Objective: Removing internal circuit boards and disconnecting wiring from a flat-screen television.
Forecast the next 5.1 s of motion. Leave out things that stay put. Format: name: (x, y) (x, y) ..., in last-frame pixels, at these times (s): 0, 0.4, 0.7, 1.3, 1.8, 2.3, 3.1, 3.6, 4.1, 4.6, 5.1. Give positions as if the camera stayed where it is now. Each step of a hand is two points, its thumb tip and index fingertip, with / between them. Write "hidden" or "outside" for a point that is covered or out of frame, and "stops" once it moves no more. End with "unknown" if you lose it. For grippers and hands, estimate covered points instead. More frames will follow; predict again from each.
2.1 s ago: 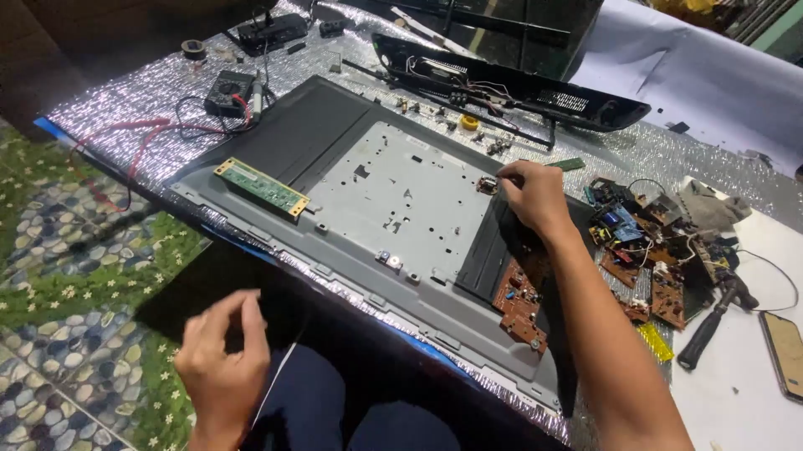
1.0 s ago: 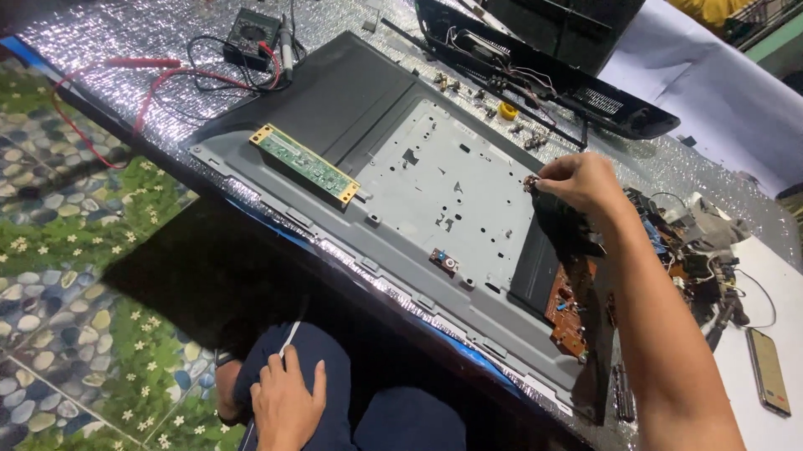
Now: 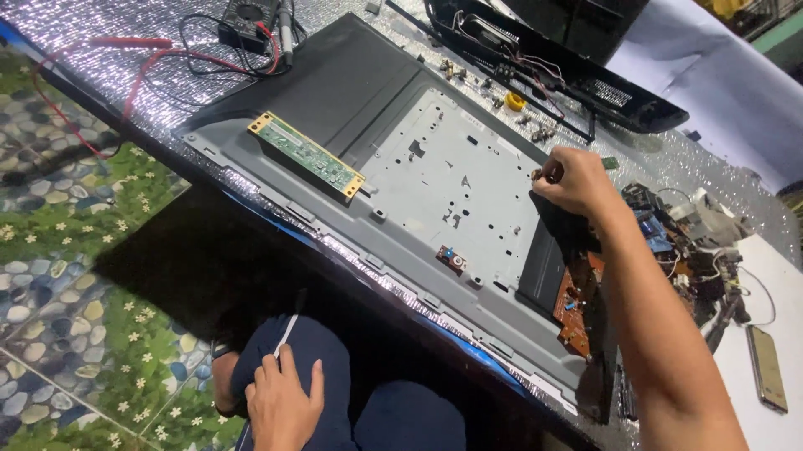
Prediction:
right hand: (540, 185)/(550, 178) (583, 168)/(584, 157) (645, 193)/(645, 182) (591, 183)/(590, 177) (578, 171)/(575, 166) (533, 168)/(529, 162) (552, 162)/(551, 144) (563, 209)/(573, 159) (550, 191)/(552, 162) (562, 182)/(573, 157) (695, 251)/(710, 232)

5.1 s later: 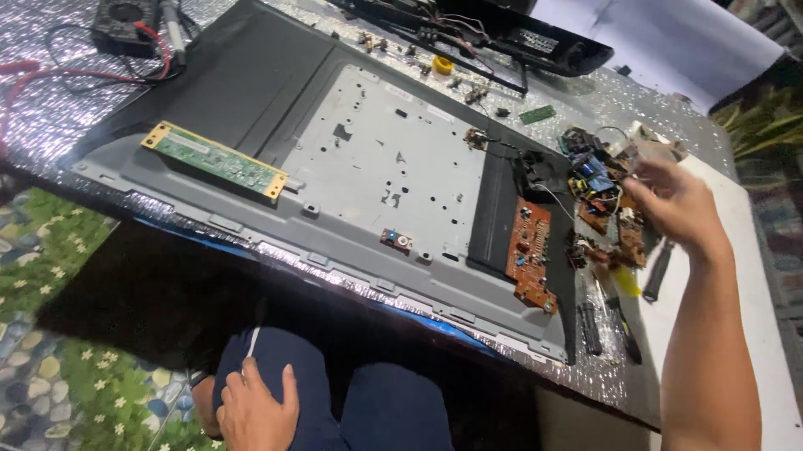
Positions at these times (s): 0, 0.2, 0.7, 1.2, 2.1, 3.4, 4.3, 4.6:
red circuit board with white wires: (578, 253) (578, 253) (576, 248) (581, 249) (596, 244) (553, 221) (542, 218) (558, 205)
narrow brown circuit board with white connectors: (600, 256) (600, 256) (604, 254) (606, 254) (622, 204) (565, 257) (561, 256) (579, 234)
right hand: (627, 189)/(639, 168) (623, 246)/(629, 230) (583, 265)/(586, 241) (587, 260)/(592, 234) (639, 206)/(635, 191) (574, 224)/(570, 205) (562, 230)/(562, 213) (581, 209)/(578, 198)

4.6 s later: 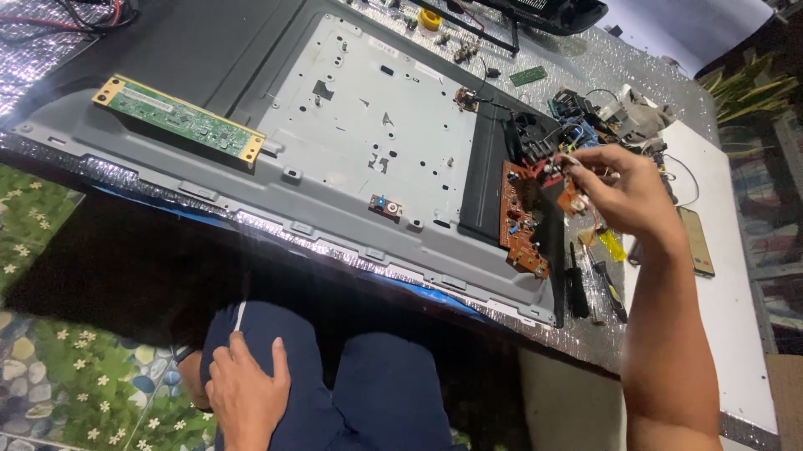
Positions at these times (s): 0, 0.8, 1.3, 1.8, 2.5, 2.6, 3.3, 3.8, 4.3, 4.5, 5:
red circuit board with white wires: (551, 169) (462, 133) (462, 134) (468, 139) (458, 135) (458, 132) (461, 133) stops
narrow brown circuit board with white connectors: (572, 198) (467, 167) (463, 169) (469, 172) (460, 173) (461, 171) (461, 170) (476, 192) (468, 187) stops
right hand: (574, 173)/(571, 161) (485, 148)/(487, 143) (480, 158)/(484, 145) (509, 119)/(510, 118) (472, 141)/(464, 123) (468, 137)/(466, 119) (493, 190)/(468, 166) (502, 200)/(480, 184) (480, 159)/(493, 139) (468, 159)/(481, 129) (467, 159)/(482, 135)

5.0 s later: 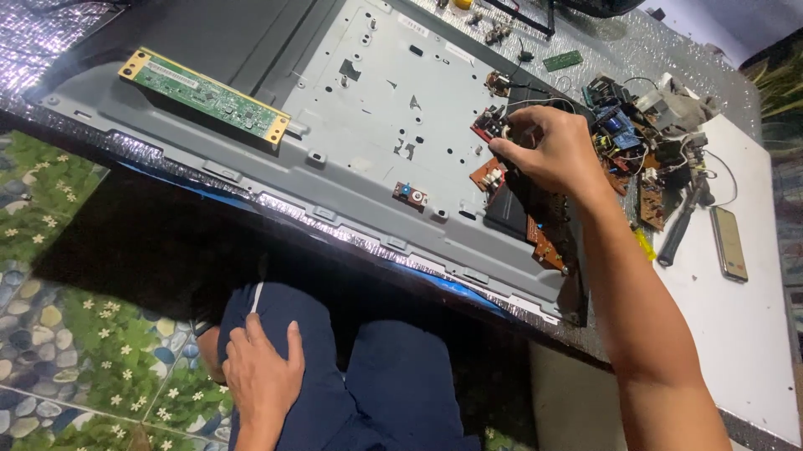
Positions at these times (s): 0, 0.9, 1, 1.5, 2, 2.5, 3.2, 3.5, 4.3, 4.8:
narrow brown circuit board with white connectors: (491, 174) (478, 165) (480, 164) (490, 157) (501, 162) (503, 160) (518, 170) (518, 168) (513, 173) (517, 165)
left hand: (292, 328)/(251, 318) (291, 327)/(251, 318) (292, 328)/(250, 318) (291, 328)/(250, 318) (292, 328)/(251, 318) (292, 328)/(250, 318) (480, 188)/(469, 128) (497, 181)/(494, 149) (498, 157)/(477, 123) (500, 157)/(476, 121)
right hand: (497, 146)/(513, 122) (493, 139)/(516, 132) (498, 142)/(513, 124) (512, 133)/(516, 112) (517, 140)/(534, 112) (504, 182)/(529, 137) (528, 195)/(524, 151) (528, 190)/(521, 145) (524, 190)/(513, 155) (527, 183)/(518, 150)

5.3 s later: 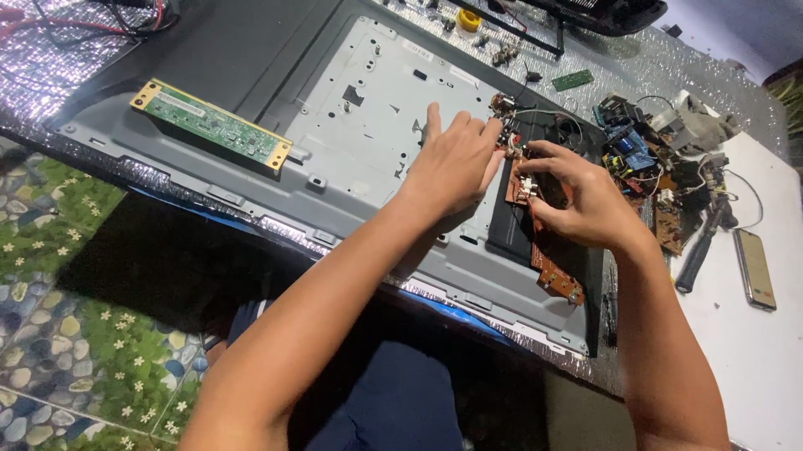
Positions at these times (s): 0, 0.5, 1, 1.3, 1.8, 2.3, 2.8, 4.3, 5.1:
narrow brown circuit board with white connectors: (519, 184) (495, 181) (496, 181) (502, 171) (483, 161) stops
left hand: (497, 149)/(489, 132) (467, 134)/(474, 136) (449, 145)/(472, 141) (447, 147)/(471, 143) (442, 152)/(467, 139) (440, 157)/(466, 142) (442, 158)/(472, 141) (450, 159)/(470, 147) (454, 138)/(465, 134)
right hand: (532, 203)/(519, 168) (512, 189)/(513, 160) (520, 180)/(510, 165) (528, 164)/(520, 151) (506, 168)/(506, 156) (510, 141)/(508, 127) (510, 140)/(508, 123) (511, 146)/(508, 129) (515, 156)/(507, 138)

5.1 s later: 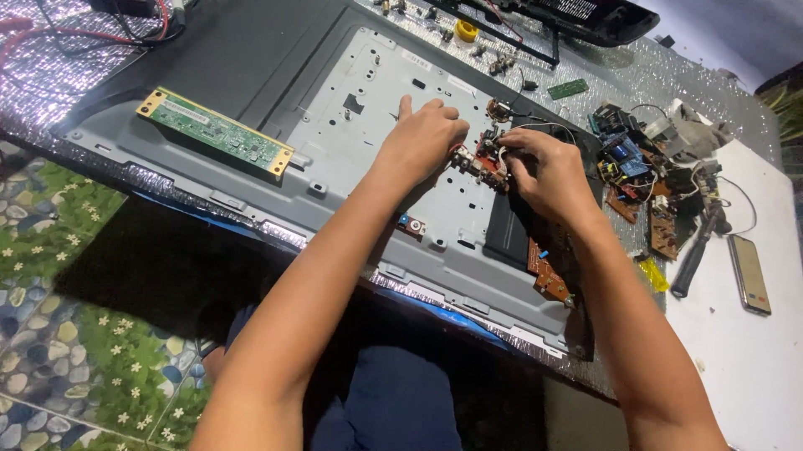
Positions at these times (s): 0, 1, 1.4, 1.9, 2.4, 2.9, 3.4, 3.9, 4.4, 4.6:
left hand: (451, 143)/(462, 139) (441, 148)/(466, 137) (445, 147)/(467, 143) (442, 160)/(470, 149) (447, 147)/(468, 141) (446, 153)/(470, 140) (446, 159)/(474, 140) (453, 150)/(477, 139) (456, 150)/(479, 138) (452, 163)/(481, 123)
right hand: (511, 161)/(503, 143) (514, 174)/(510, 157) (510, 180)/(509, 161) (512, 176)/(509, 160) (562, 92)/(553, 75) (540, 110)/(499, 100) (524, 117)/(514, 103) (503, 113)/(498, 88) (514, 116)/(499, 97) (518, 118)/(502, 100)

